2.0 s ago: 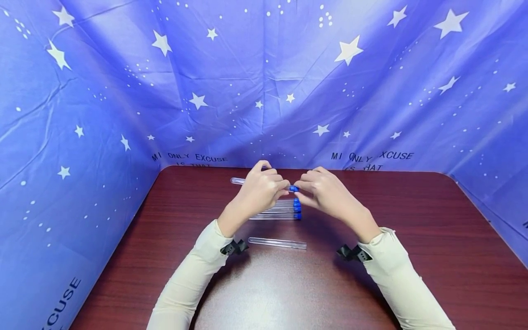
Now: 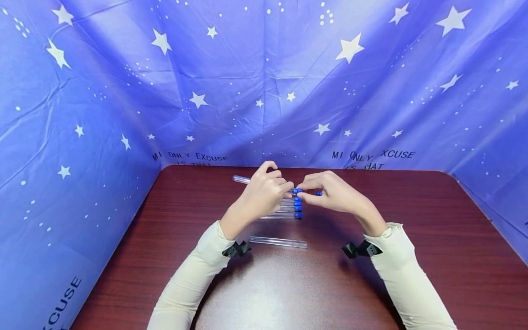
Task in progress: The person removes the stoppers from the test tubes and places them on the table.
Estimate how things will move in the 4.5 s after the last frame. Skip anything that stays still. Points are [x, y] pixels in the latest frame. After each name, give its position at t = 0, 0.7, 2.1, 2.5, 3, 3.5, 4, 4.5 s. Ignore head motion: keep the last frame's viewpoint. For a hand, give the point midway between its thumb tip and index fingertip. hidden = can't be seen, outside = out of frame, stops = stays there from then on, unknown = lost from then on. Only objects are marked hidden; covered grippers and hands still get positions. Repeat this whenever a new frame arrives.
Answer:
clear test tube: [265, 185] [263, 186] [258, 170] [261, 168] [261, 170] stops
blue stopper: [297, 192] [295, 190] [292, 179] stops
left hand: [296, 192] [294, 190] [295, 175] stops
right hand: [304, 196] [302, 194] [300, 177] [300, 184] [303, 185] [302, 184] stops

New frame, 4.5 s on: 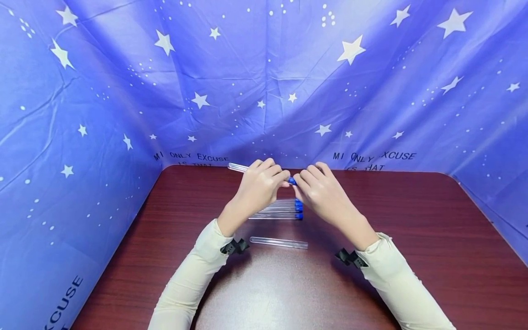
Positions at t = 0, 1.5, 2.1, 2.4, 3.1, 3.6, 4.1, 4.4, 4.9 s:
blue stopper: [292, 182] [296, 184] [299, 188] [300, 189] [298, 191] [298, 191] [296, 189] stops
left hand: [296, 177] [300, 180] [301, 181] [304, 184] [302, 189] [300, 188] [298, 186] stops
right hand: [303, 181] [304, 190] [305, 195] [306, 196] [305, 198] [304, 197] [304, 195] [305, 192] [304, 188]

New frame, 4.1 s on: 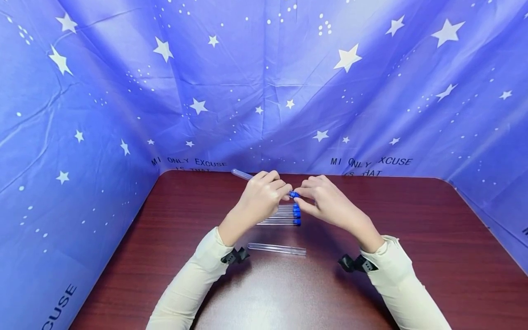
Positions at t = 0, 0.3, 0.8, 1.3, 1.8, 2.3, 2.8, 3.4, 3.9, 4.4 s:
right hand: [302, 200] [303, 198] [301, 193] [300, 190] [299, 186] [298, 185] [302, 188] [304, 193] [303, 187] [305, 187]

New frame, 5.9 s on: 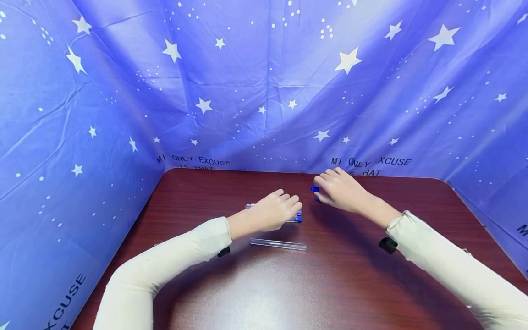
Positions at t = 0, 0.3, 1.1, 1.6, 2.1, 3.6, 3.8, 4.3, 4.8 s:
clear test tube: [272, 212] [275, 217] [274, 228] [273, 233] stops
blue stopper: [315, 189] [319, 196] [320, 204] stops
left hand: [300, 208] [305, 217] [305, 230] [302, 236] [302, 238] [303, 234] [300, 226] [293, 219] [294, 219]
right hand: [324, 190] [330, 197] [331, 206] [331, 208] [330, 208] [327, 205] [318, 207] [308, 220] [308, 222]

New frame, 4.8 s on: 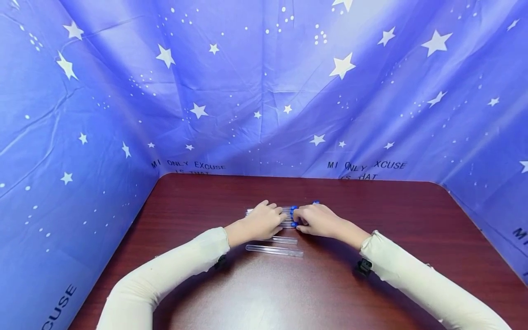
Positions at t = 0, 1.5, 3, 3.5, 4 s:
clear test tube: [271, 225] [272, 219] [269, 196] [269, 197] [267, 200]
blue stopper: [294, 225] [297, 219] [301, 198] [300, 200] [298, 203]
left hand: [290, 224] [297, 221] [303, 199] [302, 200] [299, 203]
right hand: [304, 227] [310, 224] [309, 204] [308, 206] [307, 209]

